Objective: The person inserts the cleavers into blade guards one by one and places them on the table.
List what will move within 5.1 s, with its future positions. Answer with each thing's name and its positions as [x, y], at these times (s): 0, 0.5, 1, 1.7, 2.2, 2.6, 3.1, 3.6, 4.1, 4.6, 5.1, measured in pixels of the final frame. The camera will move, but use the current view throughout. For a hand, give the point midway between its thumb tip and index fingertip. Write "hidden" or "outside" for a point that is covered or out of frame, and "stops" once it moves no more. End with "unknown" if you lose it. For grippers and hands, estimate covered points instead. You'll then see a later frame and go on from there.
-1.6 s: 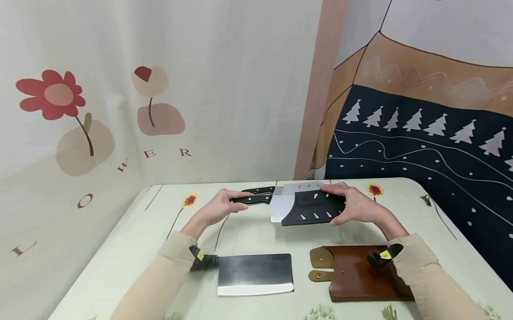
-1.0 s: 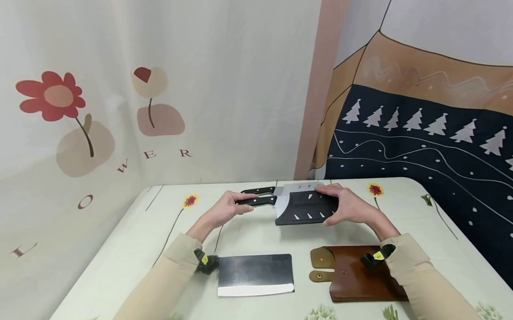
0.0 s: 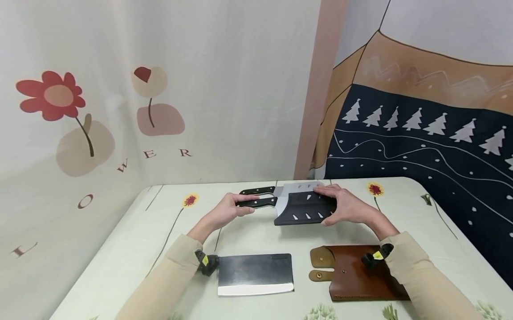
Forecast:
cleaver with riveted black handle: [281, 204] [280, 212] [283, 216] stops
black plastic blade guard: [308, 208] [305, 216] [306, 222] [307, 223] stops
left hand: [250, 205] [248, 214] [247, 220] [248, 220] [248, 219] [242, 217] [229, 224] [206, 246] [199, 261] [203, 264] [208, 265]
right hand: [310, 206] [308, 215] [309, 220] [310, 222] [310, 221] [314, 218] [325, 221] [340, 234] [352, 251] [355, 265] [355, 277]

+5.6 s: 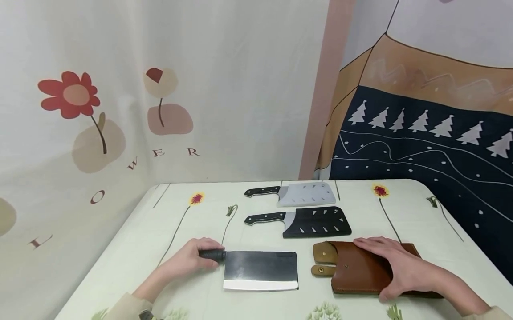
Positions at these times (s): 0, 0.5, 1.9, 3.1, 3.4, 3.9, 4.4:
wide cleaver with round black handle: [248, 267] [253, 252] [270, 246] [282, 245] [283, 246] stops
brown leather sheath: [371, 268] [362, 258] [344, 249] [334, 247] [331, 247] [327, 252] [327, 253]
left hand: [214, 259] [217, 246] [235, 236] [251, 238] [255, 238] [262, 241] [263, 241]
right hand: [357, 269] [349, 260] [330, 250] [321, 248] [318, 249] [314, 253] [313, 254]

